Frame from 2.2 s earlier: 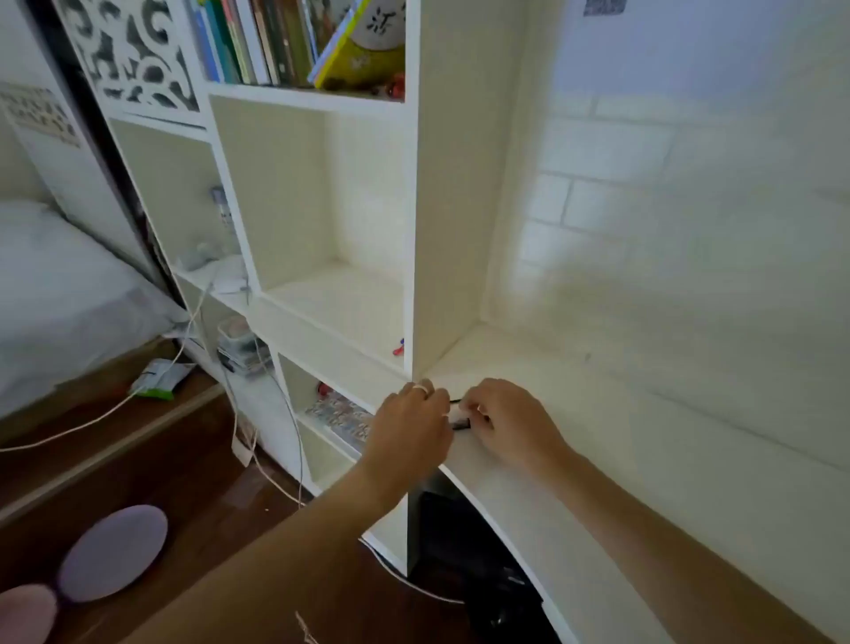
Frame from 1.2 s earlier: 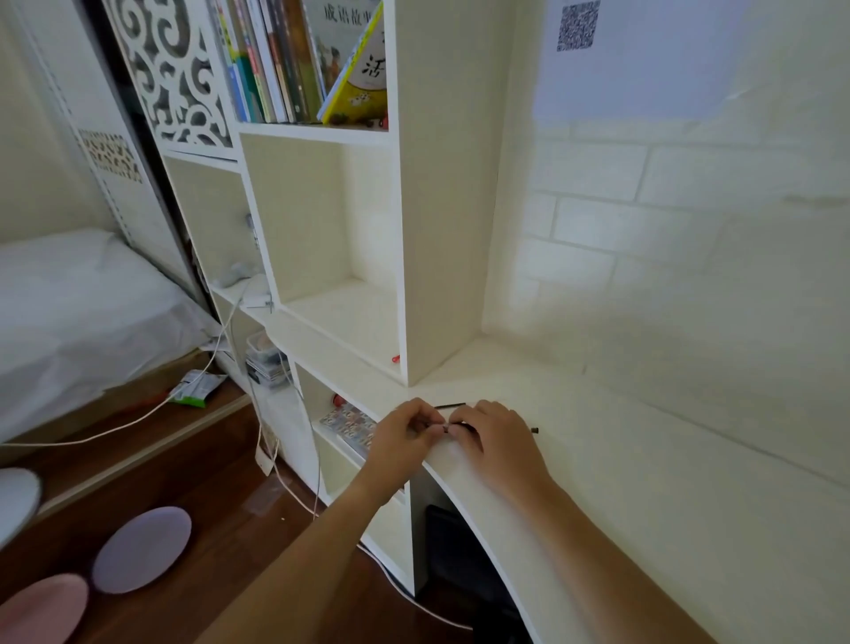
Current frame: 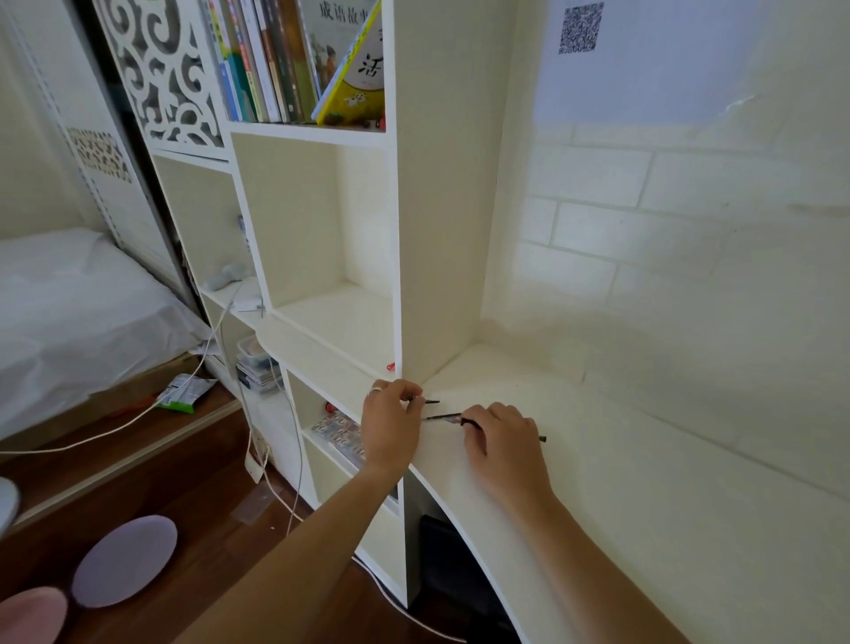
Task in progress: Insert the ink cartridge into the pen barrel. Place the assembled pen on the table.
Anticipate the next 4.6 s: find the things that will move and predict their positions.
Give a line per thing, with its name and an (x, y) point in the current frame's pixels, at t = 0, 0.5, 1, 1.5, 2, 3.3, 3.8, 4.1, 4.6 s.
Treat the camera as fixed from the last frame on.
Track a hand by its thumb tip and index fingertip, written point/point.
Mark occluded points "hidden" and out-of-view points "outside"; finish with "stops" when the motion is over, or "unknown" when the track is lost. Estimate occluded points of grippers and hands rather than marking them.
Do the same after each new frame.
small silver pen tip cone: (450, 420) (448, 422) (456, 418) (457, 416) (453, 419) hidden hidden (440, 385) (440, 385)
left hand: (417, 396)/(422, 390) (411, 398)/(410, 394) (446, 418)/(455, 407) (432, 419)/(442, 426) (422, 420)/(436, 425) (432, 374)/(445, 373) (421, 376)/(448, 367) (443, 434)/(448, 427) (431, 426)/(432, 428)

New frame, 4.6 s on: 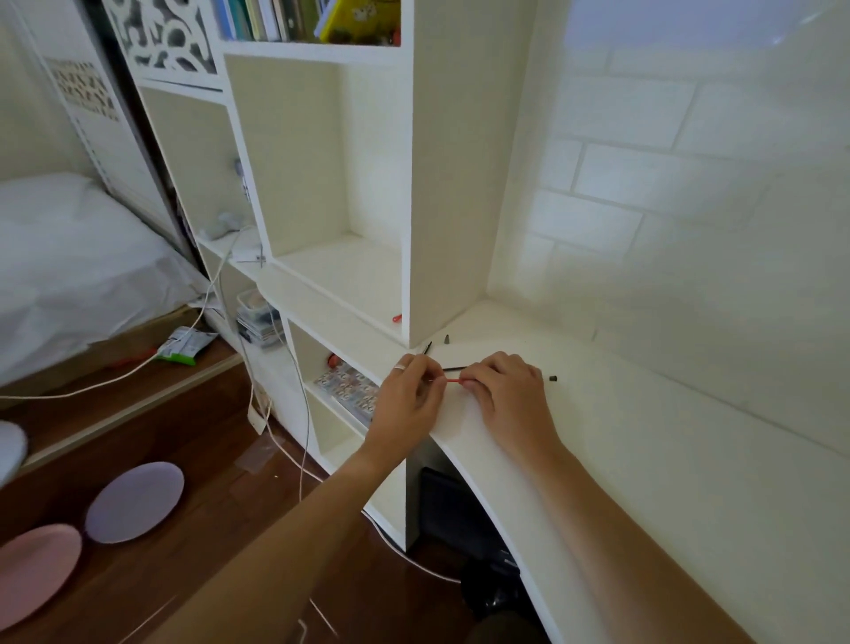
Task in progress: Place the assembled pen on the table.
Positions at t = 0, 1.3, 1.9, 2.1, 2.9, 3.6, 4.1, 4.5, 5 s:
clear pen barrel with black grip: (473, 381) (487, 378) (508, 370) (505, 373) (484, 377) (486, 383) (476, 380) stops
red ink cartridge: (452, 381) (474, 352) stops
black ink cartridge: (453, 369) (453, 369) (447, 375) (430, 367) (419, 375) (462, 380) (462, 380) (464, 377) (469, 376)
left hand: (438, 378)/(439, 380) (443, 350)/(442, 351) (421, 365)/(428, 368) (398, 370)/(409, 366) (384, 381)/(401, 375) (434, 377)/(448, 372) (445, 379)/(449, 380) (452, 349)/(450, 364) (435, 337)/(451, 337)
right hand: (472, 380)/(464, 383) (483, 374)/(475, 376) (509, 373)/(502, 371) (504, 380)/(499, 377) (484, 380)/(478, 382) (474, 385)/(474, 380) (477, 385)/(466, 380) (479, 382)/(468, 377) (480, 379)/(474, 380)

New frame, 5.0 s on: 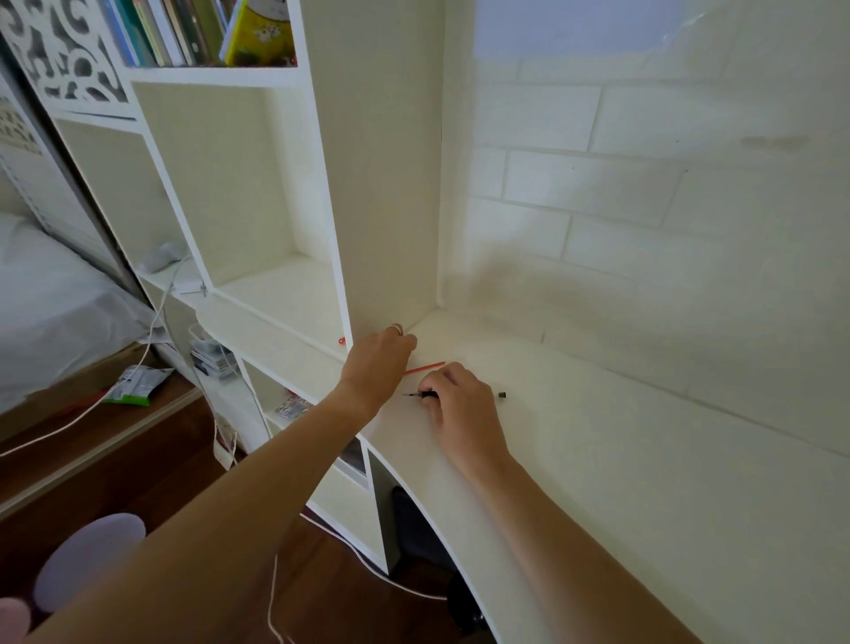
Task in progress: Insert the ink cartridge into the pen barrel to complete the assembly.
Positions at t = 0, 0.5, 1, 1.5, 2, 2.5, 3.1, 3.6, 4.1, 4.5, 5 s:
small silver pen tip cone: (395, 366) (397, 377) (398, 387) (400, 386) (394, 381) (398, 382) (412, 388) (417, 393) (412, 389) stops
left hand: (383, 355)/(401, 354) (382, 356)/(399, 351) (386, 386)/(393, 374) (386, 385)/(394, 374) (378, 383)/(392, 364) (383, 384)/(397, 363) (403, 394)/(409, 376) (411, 393)/(417, 388) (410, 390)/(409, 386) stops

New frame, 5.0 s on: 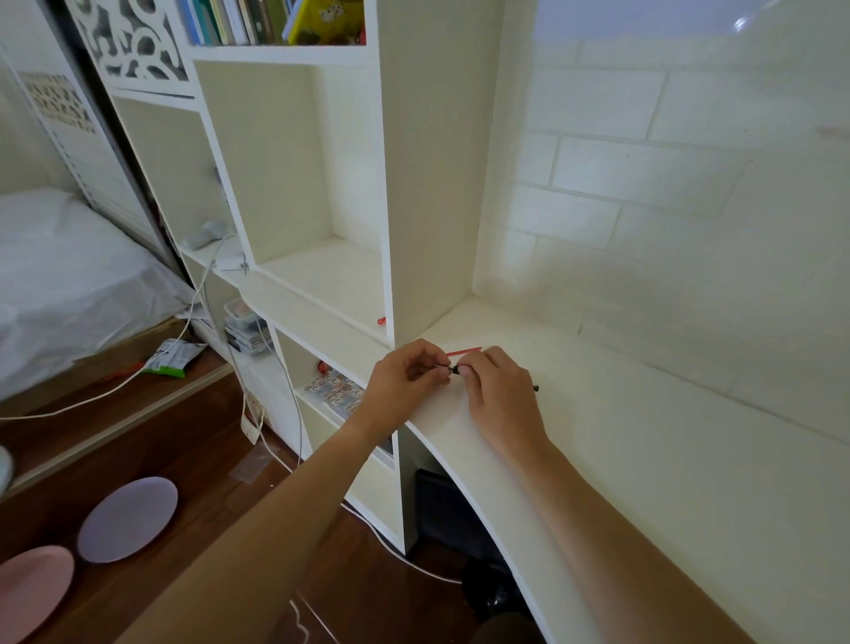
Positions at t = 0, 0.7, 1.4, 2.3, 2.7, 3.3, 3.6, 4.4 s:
pen cap with black clip: hidden hidden hidden (413, 349) (423, 359) (436, 370) stops
left hand: (446, 371)/(447, 367) (442, 370)/(444, 365) (442, 376)/(443, 375) (401, 347)/(403, 345) (412, 360)/(420, 355) (431, 365)/(435, 365) (427, 367)/(433, 365) (427, 371)/(430, 369)

